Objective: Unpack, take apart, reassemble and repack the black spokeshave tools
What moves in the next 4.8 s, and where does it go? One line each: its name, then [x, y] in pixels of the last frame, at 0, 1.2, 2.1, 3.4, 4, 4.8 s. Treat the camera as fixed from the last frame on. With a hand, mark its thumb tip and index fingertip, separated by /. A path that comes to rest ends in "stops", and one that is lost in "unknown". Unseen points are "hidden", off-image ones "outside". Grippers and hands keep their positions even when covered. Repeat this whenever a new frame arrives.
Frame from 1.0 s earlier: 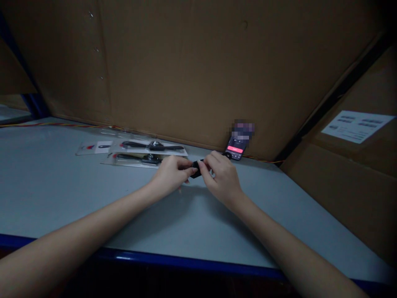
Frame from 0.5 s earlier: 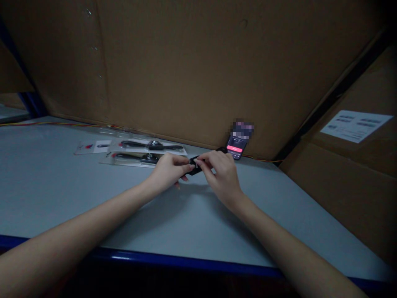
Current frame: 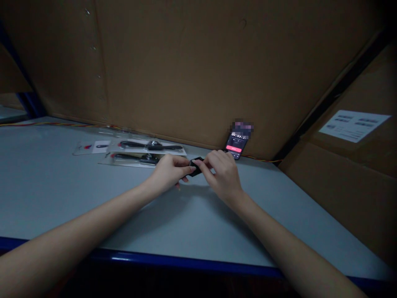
right hand: [198, 163]/[204, 169] [202, 163]/[202, 165] [202, 165]/[193, 161] [196, 163]/[201, 166] [201, 161]/[201, 181] [201, 164]/[206, 171]

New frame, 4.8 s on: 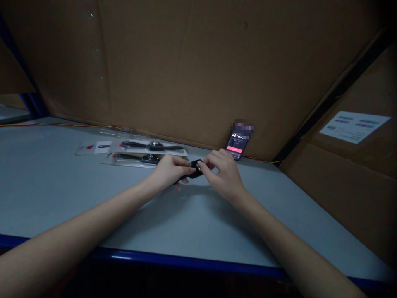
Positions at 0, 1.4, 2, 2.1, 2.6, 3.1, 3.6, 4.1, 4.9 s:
right hand: [201, 164]/[206, 172] [204, 167]/[193, 161] [205, 165]/[195, 160] [206, 163]/[198, 162] [205, 163]/[197, 160] [205, 164]/[197, 162] [204, 164]/[196, 161] [203, 169]/[194, 168] [200, 180]/[198, 163]

